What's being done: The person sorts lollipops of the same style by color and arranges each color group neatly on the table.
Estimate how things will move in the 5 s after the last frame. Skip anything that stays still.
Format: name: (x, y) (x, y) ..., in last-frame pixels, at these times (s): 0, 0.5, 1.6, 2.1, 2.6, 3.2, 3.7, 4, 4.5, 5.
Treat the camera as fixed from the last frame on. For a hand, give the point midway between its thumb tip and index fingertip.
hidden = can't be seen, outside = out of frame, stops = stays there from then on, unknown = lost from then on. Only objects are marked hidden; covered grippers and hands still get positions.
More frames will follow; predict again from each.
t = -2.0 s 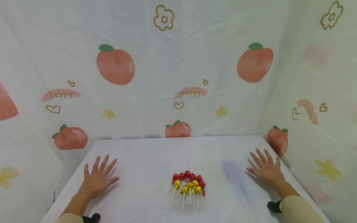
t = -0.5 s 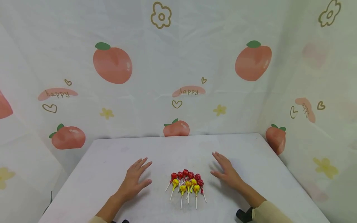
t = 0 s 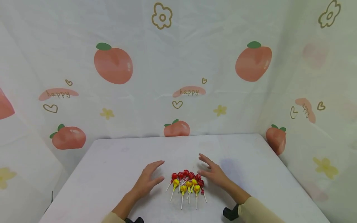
red lollipop: (174, 178) (174, 178) (174, 176) (174, 176) (172, 174) (170, 158) (171, 153) stops
left hand: (162, 171) (171, 171) (174, 176) (175, 177) (172, 174) (169, 157) stops
right hand: (197, 164) (190, 164) (182, 174) stops

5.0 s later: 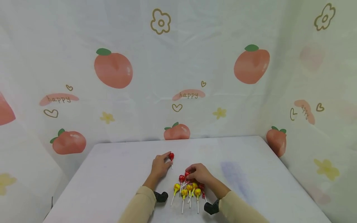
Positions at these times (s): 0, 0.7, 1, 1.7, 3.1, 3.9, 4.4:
red lollipop: (187, 175) (188, 169) (188, 162) (181, 157) (177, 156) stops
right hand: (184, 176) (185, 170) (184, 162) (178, 156) (175, 156) (179, 161) (178, 174)

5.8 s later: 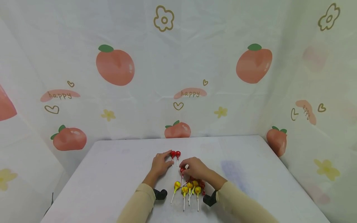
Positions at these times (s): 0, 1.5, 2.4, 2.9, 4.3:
red lollipop: (182, 172) (184, 154) stops
right hand: (178, 173) (181, 153) (181, 153) (181, 154) (188, 148)

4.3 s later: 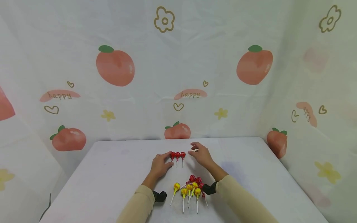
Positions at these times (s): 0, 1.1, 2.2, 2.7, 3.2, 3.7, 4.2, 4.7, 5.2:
red lollipop: (192, 179) (192, 179) (192, 179) (191, 173) (193, 164) (191, 158) stops
right hand: (188, 149) (189, 175) (189, 178) (188, 173) (189, 165) (187, 157) stops

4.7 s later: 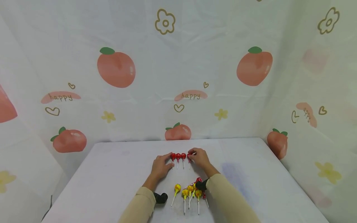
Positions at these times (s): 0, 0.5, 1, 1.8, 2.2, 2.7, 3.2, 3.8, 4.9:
right hand: (187, 156) (187, 156) (186, 156) (186, 156) (188, 155) (191, 156) (194, 172) (196, 181) (195, 181)

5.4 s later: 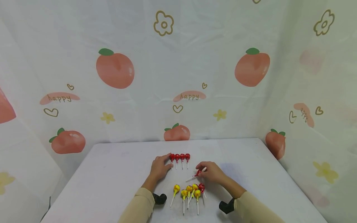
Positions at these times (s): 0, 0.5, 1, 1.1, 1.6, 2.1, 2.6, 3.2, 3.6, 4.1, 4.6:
red lollipop: (198, 173) (198, 163) (197, 159) (196, 158) (194, 157) stops
right hand: (195, 175) (195, 165) (193, 160) (193, 159) (191, 157) (190, 156) (190, 156) (191, 155) (192, 155) (195, 163) (196, 173)

